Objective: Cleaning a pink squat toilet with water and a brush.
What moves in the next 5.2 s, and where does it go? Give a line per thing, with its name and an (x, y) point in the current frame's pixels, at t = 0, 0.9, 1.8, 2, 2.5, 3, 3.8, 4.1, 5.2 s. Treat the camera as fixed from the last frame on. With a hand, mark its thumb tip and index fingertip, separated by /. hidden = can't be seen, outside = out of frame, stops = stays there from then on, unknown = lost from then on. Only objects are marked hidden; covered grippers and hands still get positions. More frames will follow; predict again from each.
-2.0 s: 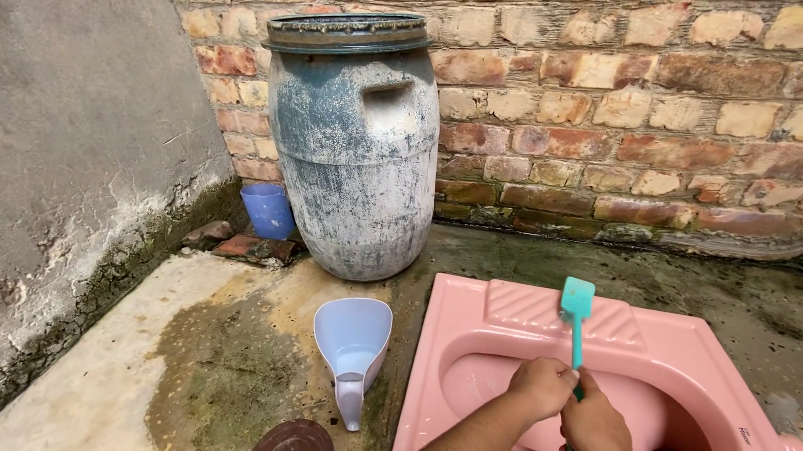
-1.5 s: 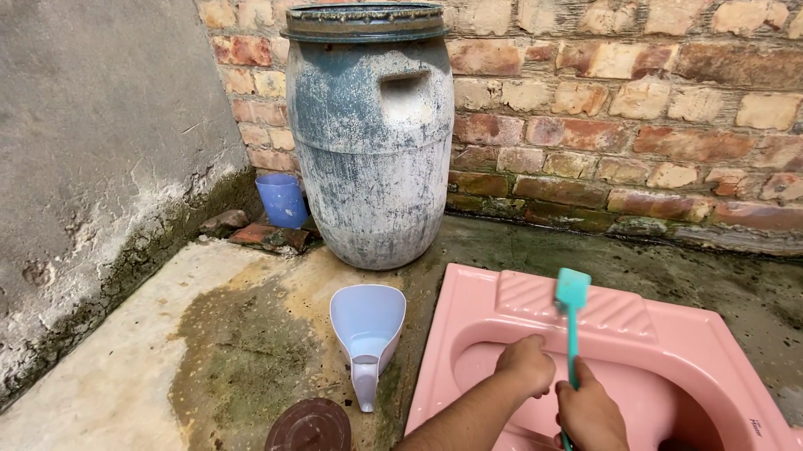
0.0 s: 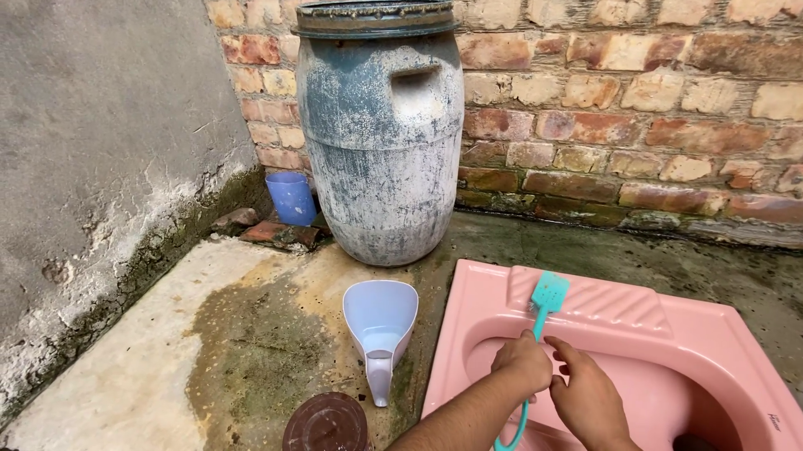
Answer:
teal toilet brush: (537, 336) (552, 324) (549, 340) (555, 342) (576, 329) (579, 332) (573, 331) (568, 327) (627, 345)
left hand: (540, 365)/(530, 347) (543, 339)/(540, 305) (542, 360)/(550, 346) (559, 376)/(559, 341) (545, 365)/(524, 342) (563, 339)/(520, 337) (568, 334)/(529, 332) (575, 347)/(538, 335) (568, 360)/(545, 341)
right hand: (554, 378)/(550, 338) (542, 371)/(546, 336) (577, 376)/(552, 339) (554, 368)/(553, 355) (592, 364)/(588, 346) (591, 372)/(586, 346) (593, 372)/(588, 347) (583, 369)/(577, 342) (616, 391)/(620, 357)

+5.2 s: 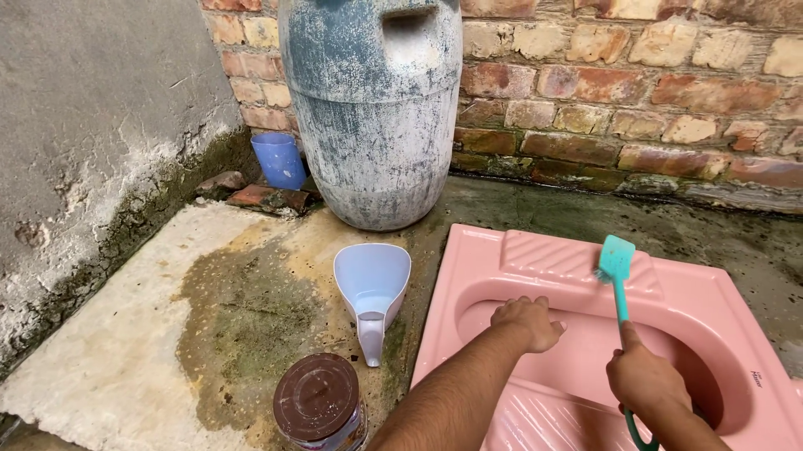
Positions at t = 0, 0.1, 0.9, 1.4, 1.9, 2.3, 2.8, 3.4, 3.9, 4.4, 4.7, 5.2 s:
teal toilet brush: (622, 309) (587, 308) (630, 310) (596, 308) (629, 309) (666, 313) (652, 314) (673, 302) (667, 300) (699, 325) (700, 329) (735, 324)
left hand: (563, 325)/(540, 307) (573, 320)/(546, 309) (614, 328)/(566, 311) (614, 329)/(565, 314) (617, 331)/(567, 309) (619, 334)/(571, 313) (619, 338)/(570, 312) (613, 351)/(568, 323) (596, 345)/(557, 327) (620, 350)/(579, 331) (643, 356)/(598, 338) (650, 352)/(604, 335)
right hand: (609, 353)/(614, 321) (598, 358)/(601, 322) (633, 358)/(634, 326) (624, 358)/(621, 323) (651, 351)/(651, 316) (667, 349)/(668, 314) (672, 341)/(657, 315) (686, 339)/(683, 305) (675, 338)/(677, 305) (702, 367)/(707, 333) (704, 372)/(709, 338) (757, 375)/(748, 336)

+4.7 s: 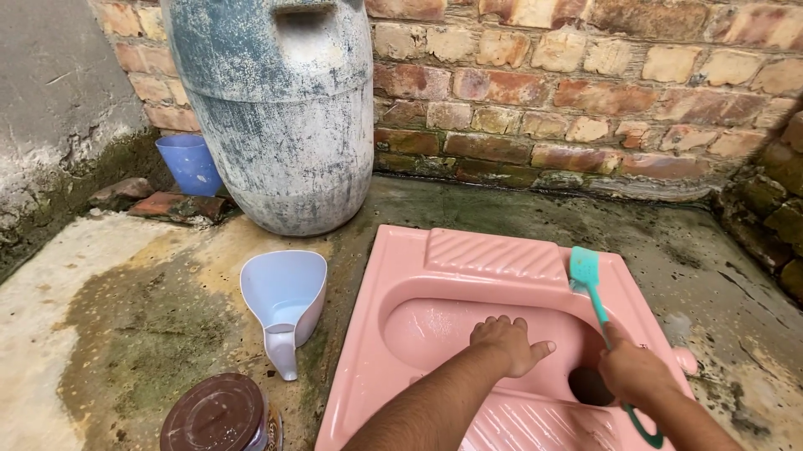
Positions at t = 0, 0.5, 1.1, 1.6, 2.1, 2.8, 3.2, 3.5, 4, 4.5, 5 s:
teal toilet brush: (601, 314) (629, 307) (612, 322) (605, 315) (463, 283) (448, 282) (426, 279) (428, 286) (448, 283) (434, 287) (431, 281)
left hand: (553, 345)/(517, 330) (558, 340)/(522, 328) (574, 366)/(527, 337) (559, 352)/(518, 330) (488, 324)/(475, 300) (442, 318)/(428, 302) (441, 321)/(428, 296) (440, 337)/(424, 295) (452, 304)/(438, 307) (439, 300)/(442, 311) (435, 278)/(438, 283)
right hand: (605, 353)/(609, 322) (646, 352)/(639, 317) (630, 371)/(631, 330) (608, 342)/(613, 316) (511, 350)/(503, 323) (469, 325)/(463, 291) (463, 326)/(455, 292) (482, 330)/(476, 298) (457, 329)/(457, 299) (447, 342)/(448, 279) (411, 332)/(431, 264)

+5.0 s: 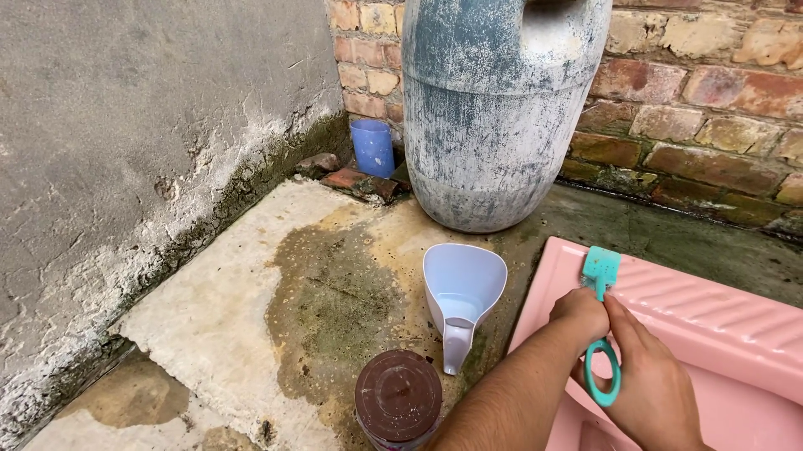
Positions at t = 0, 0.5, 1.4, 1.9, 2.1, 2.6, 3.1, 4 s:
left hand: (599, 307)/(600, 313) (596, 339)/(616, 322) (583, 329)/(598, 291) (638, 316)/(621, 329) (619, 307)/(597, 308) (621, 304)/(609, 312) (673, 317)/(629, 326) (623, 374)/(611, 335)
right hand: (572, 362)/(612, 292) (589, 350)/(607, 329) (576, 332)/(591, 314) (607, 358)/(615, 348) (624, 361)/(621, 342) (648, 319)/(628, 314) (618, 349)/(633, 363) (637, 369)/(624, 343)

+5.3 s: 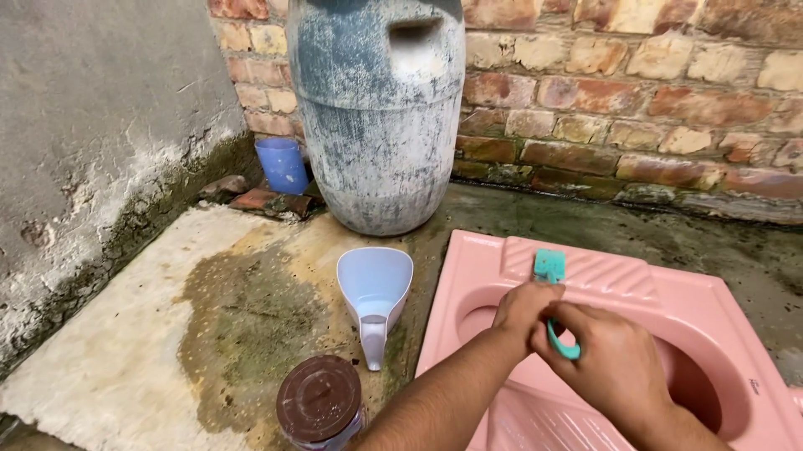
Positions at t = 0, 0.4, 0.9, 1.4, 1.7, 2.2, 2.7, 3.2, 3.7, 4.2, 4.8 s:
teal toilet brush: (552, 294) (581, 295) (614, 298) (590, 293) (631, 303) (624, 302) (617, 302) (603, 295) (643, 308) (598, 329) (641, 318)
left hand: (559, 290)/(559, 303) (590, 296)/(580, 312) (616, 329)/(609, 313) (599, 307)/(589, 287) (632, 323)/(630, 316) (632, 296)/(620, 295) (625, 297)/(611, 296) (607, 304)/(606, 308) (603, 325)/(601, 306) (591, 313)/(579, 317) (611, 321)/(594, 320)
right hand: (531, 333)/(546, 318) (560, 325)/(578, 313) (629, 359)/(626, 326) (611, 356)/(614, 333) (623, 359)/(636, 343) (615, 344)/(624, 331) (598, 344)/(606, 329) (592, 333)/(606, 317) (619, 351)/(628, 332) (591, 395)/(590, 379) (616, 360)/(624, 355)

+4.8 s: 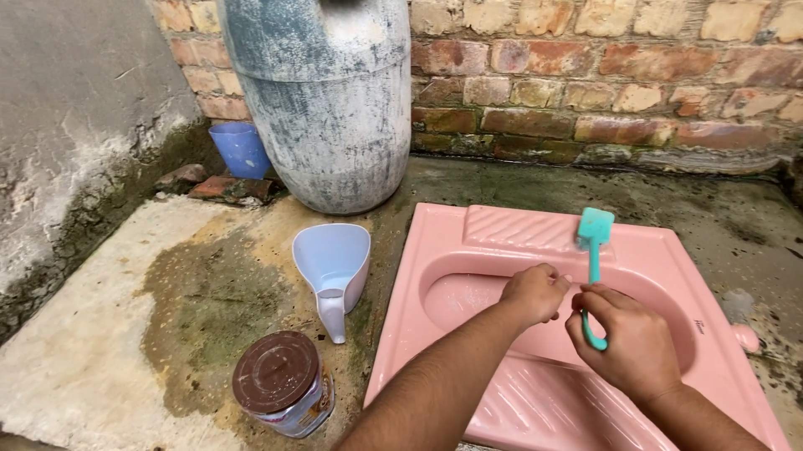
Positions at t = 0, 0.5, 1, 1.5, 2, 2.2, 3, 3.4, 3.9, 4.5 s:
teal toilet brush: (593, 271) (542, 264) (550, 264) (564, 268) (553, 259) (561, 259) (590, 298) (587, 294) (580, 286) (562, 351)
left hand: (569, 279)/(557, 279) (548, 281)/(544, 289) (546, 285)/(543, 271) (568, 280)/(550, 308) (565, 290)/(563, 280) (573, 283)/(572, 278) (627, 312)/(618, 341) (624, 329)/(597, 346) (704, 388)/(631, 351) (707, 427)/(623, 392)
right hand: (571, 313)/(580, 308) (550, 370)/(537, 299) (565, 309)/(575, 289) (582, 314)/(589, 297) (569, 308)/(583, 297) (578, 313)/(591, 305) (572, 335)/(591, 347) (551, 335)/(561, 315) (619, 365)/(619, 366) (623, 401)/(600, 363)

